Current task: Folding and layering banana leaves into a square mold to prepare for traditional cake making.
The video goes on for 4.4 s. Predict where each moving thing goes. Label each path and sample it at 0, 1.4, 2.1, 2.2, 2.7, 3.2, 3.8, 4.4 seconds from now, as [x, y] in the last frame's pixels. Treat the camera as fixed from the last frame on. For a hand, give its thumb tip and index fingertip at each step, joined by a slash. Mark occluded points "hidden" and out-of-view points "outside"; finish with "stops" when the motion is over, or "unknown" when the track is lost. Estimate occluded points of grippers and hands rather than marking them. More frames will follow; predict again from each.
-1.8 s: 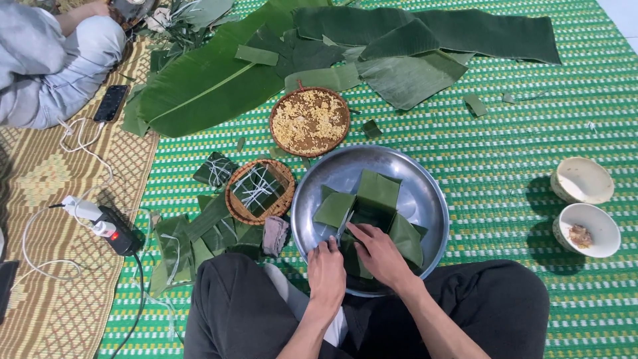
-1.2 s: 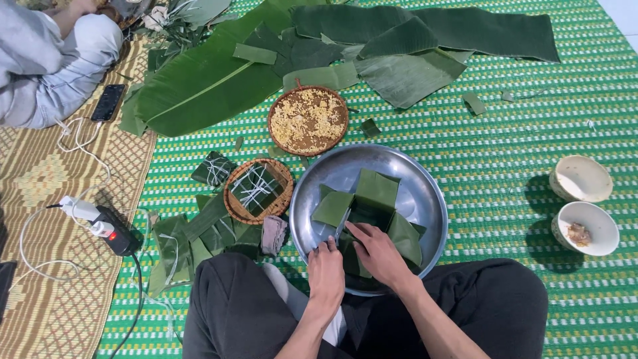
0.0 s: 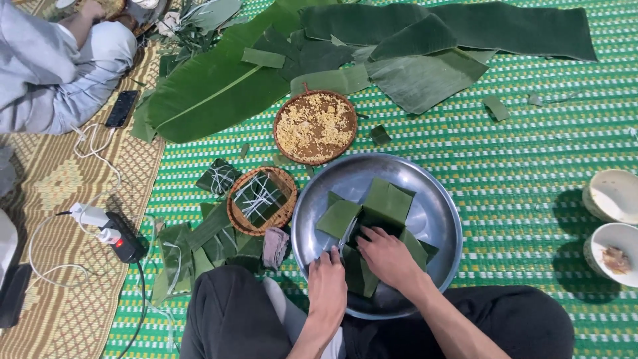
black-handled scissors: [343, 242] [348, 237] [351, 232] [351, 232] [352, 231] [316, 253] [335, 273] [349, 268]
left hand: [333, 275]/[332, 249] [339, 264]/[335, 243] [343, 258]/[337, 239] [343, 259]/[338, 239] [342, 259]/[337, 238] [324, 266]/[322, 256] [339, 283]/[338, 295] [351, 274]/[353, 285]
right hand: [364, 249]/[362, 238] [369, 243]/[364, 231] [374, 247]/[367, 234] [374, 247]/[370, 241] [370, 246]/[363, 233] [371, 238]/[376, 241] [364, 225]/[368, 233] [375, 228]/[373, 232]

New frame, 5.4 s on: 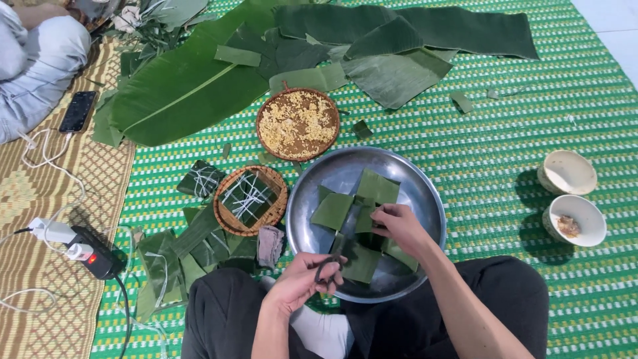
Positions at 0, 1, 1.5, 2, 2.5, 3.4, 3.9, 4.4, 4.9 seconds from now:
black-handled scissors: [332, 259] [311, 204] [275, 225] [350, 222] [366, 242] [369, 297] [367, 298] [366, 298] [361, 299]
dark banana leaf liner piece: [368, 220] [391, 226] [395, 269] [395, 239] [423, 242] [424, 276] stops
left hand: [335, 265]/[344, 263] [332, 208]/[318, 195] [307, 238]/[289, 216] [378, 240]/[360, 223] [379, 265]/[366, 223] [365, 327]/[369, 309] [361, 326]/[367, 307] [358, 327]/[367, 304] [353, 329]/[362, 306]
right hand: [375, 214]/[373, 222] [402, 225]/[404, 227] [425, 257]/[427, 261] [438, 224]/[415, 214] [432, 256]/[434, 221] [431, 283]/[420, 245] stops

